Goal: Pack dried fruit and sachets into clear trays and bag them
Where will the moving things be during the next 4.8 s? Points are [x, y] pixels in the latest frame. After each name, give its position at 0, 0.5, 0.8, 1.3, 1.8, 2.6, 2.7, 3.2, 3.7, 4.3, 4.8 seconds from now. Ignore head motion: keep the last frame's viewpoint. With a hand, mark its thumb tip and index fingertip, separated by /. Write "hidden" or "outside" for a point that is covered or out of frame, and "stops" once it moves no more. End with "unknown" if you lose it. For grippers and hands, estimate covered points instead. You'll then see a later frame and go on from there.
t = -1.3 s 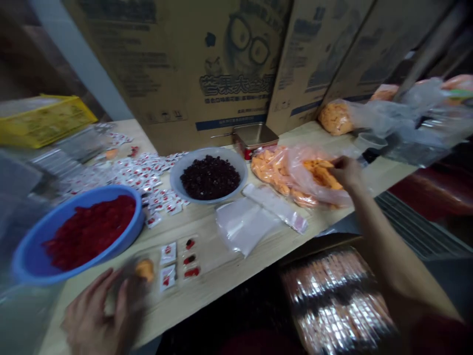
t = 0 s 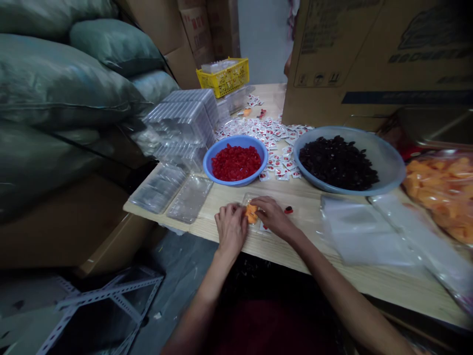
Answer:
clear compartment tray: [265, 219] [265, 219] [265, 219] [265, 219] [265, 219] [265, 219] [265, 219] [270, 216] [274, 240] [275, 246] [258, 234]
clear plastic lid: [189, 199] [189, 199] [189, 199] [186, 203] [270, 222] [278, 218] [276, 217] [270, 215] [272, 241] [272, 245] [256, 234]
orange mango piece: [251, 218] [251, 218] [251, 218] [251, 218] [251, 218] [251, 218] [251, 218] [254, 216] [251, 245] [253, 261] [241, 251]
orange mango piece: [251, 210] [259, 209] [259, 209] [259, 209] [259, 209] [259, 209] [259, 209] [255, 206] [255, 230] [252, 240] [238, 233]
left hand: [244, 216]/[245, 212] [239, 208]/[240, 196] [209, 202]/[203, 205] [171, 216]/[169, 219] [246, 234]/[236, 224] [253, 218]/[250, 207] [250, 218]/[247, 208] [249, 207]/[253, 195] [257, 233]/[246, 215] [258, 248]/[257, 239] [246, 243]/[245, 232]
right hand: [258, 211]/[250, 206] [288, 223]/[280, 207] [272, 235]/[275, 204] [288, 242]/[292, 217] [288, 247]/[288, 231] [304, 214]/[303, 204] [301, 213]/[299, 204] [289, 207]/[285, 200] [300, 235]/[294, 225] [311, 236]/[308, 223] [344, 237]/[343, 244]

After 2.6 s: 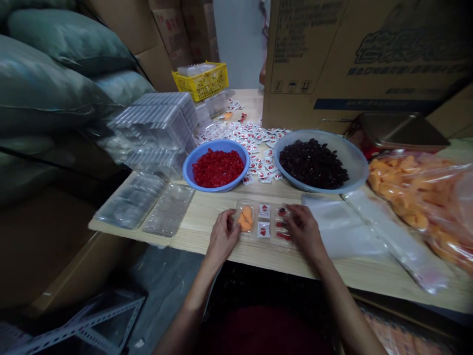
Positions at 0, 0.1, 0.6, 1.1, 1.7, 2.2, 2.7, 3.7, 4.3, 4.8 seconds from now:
clear compartment tray: [264, 222] [264, 222] [256, 220] [260, 245] [262, 251] [245, 240] [270, 233] [301, 248] [314, 240] [334, 238]
clear plastic lid: [264, 221] [262, 220] [256, 218] [259, 245] [259, 250] [243, 239] [267, 231] [298, 247] [311, 238] [332, 236]
clear plastic bag: [340, 227] [340, 227] [340, 227] [340, 227] [340, 227] [340, 227] [329, 223] [330, 229] [338, 231] [342, 232]
orange mango piece: [245, 224] [245, 224] [240, 221] [238, 253] [241, 269] [228, 260] [254, 252] [288, 270] [300, 260] [319, 250]
orange mango piece: [247, 213] [247, 213] [241, 211] [241, 236] [239, 247] [224, 241] [248, 233] [278, 246] [289, 239] [311, 234]
left hand: [239, 224]/[235, 213] [236, 224]/[233, 213] [234, 212]/[237, 199] [243, 240]/[232, 221] [244, 255]/[244, 245] [233, 250]/[232, 239] [257, 240]/[256, 232] [291, 254]/[287, 248] [301, 245]/[298, 242] unknown
right hand: [288, 215]/[286, 205] [285, 215]/[282, 206] [274, 209]/[269, 202] [285, 237]/[278, 227] [295, 237]/[292, 224] [325, 234]/[324, 241] [329, 236]/[331, 243] [330, 236]/[328, 240] [344, 250]/[340, 253] [338, 257]/[335, 259]

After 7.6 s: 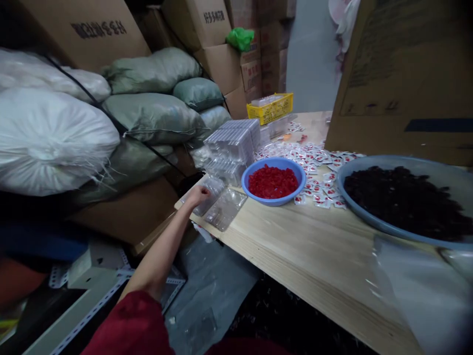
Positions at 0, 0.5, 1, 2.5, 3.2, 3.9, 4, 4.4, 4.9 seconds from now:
clear compartment tray: [205, 191] [206, 190] [215, 176] [318, 254] stops
red dried fruit piece: hidden hidden hidden hidden [333, 226] [340, 253] stops
dark dried fruit piece: hidden hidden hidden hidden [390, 234] [352, 255] stops
left hand: [212, 195]/[209, 197] [207, 197]/[209, 197] [211, 200]/[211, 205] [279, 195]/[277, 192] [324, 221]/[327, 221] [276, 193]/[277, 190] [275, 195]/[276, 195] [277, 189]/[272, 190] [318, 231]/[321, 229]

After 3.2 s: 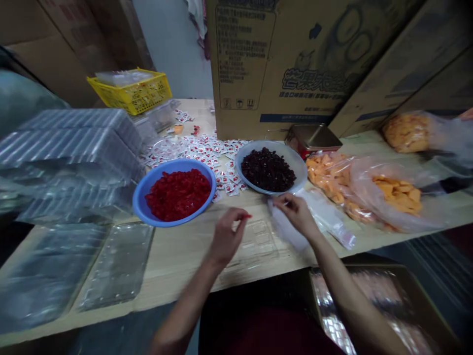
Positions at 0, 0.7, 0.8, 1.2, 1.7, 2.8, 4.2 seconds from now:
red dried fruit piece: [248, 215] [257, 228] stops
dark dried fruit piece: [275, 200] [263, 225] stops
red dried fruit piece: hidden hidden hidden hidden [241, 228] [262, 238] [262, 238]
left hand: [243, 218]/[245, 216] [191, 204]/[191, 200] [191, 207]/[192, 205] [190, 200]/[185, 203] [243, 231]/[244, 226] [189, 206]/[187, 203] [192, 206]/[190, 207]
right hand: [273, 201]/[273, 202] [289, 198]/[284, 196] [290, 185]/[286, 184] [272, 180]/[273, 178] [278, 185]/[272, 181] [269, 235]/[264, 239] [282, 218]/[276, 217]

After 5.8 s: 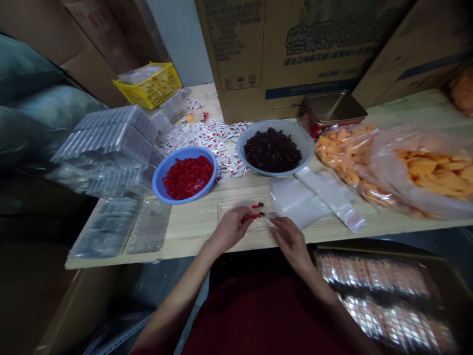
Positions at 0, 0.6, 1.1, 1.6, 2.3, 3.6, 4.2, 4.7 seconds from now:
white and red sachet: hidden hidden [241, 180] [239, 194] [243, 206] stops
white and red sachet: hidden hidden hidden [253, 187] [252, 196] [248, 221] stops
orange mango piece: hidden hidden hidden hidden hidden hidden [438, 160] [236, 217]
left hand: [252, 217]/[254, 218] [248, 201]/[251, 198] [241, 185]/[245, 180] [238, 195]/[243, 188] [247, 196]/[246, 196] [234, 214]/[233, 210] [227, 213]/[226, 209] [215, 206]/[217, 207]
right hand: [275, 230]/[271, 223] [267, 226]/[261, 226] [267, 217]/[262, 215] [256, 188]/[252, 186] [250, 200]/[252, 200] [420, 167]/[428, 166] [435, 158]/[443, 162] [243, 220]/[239, 222]

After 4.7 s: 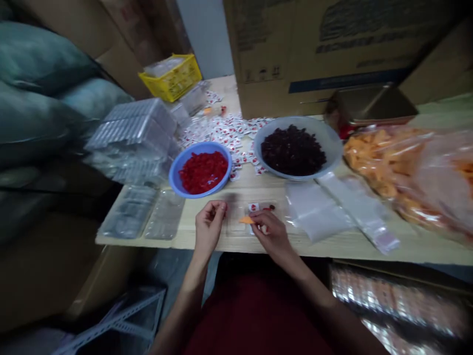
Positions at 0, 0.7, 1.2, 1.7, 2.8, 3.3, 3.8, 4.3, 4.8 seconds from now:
orange mango piece: [246, 220] [238, 225] stops
orange mango piece: hidden hidden hidden outside [232, 214] stops
left hand: [225, 205]/[227, 207] [235, 231]/[237, 228] unknown
right hand: [254, 224]/[249, 225] [250, 236]/[244, 235] outside outside [240, 217]/[233, 215] [241, 218]/[233, 212] [250, 230]/[243, 222] [253, 239]/[247, 230] [250, 245]/[245, 237]

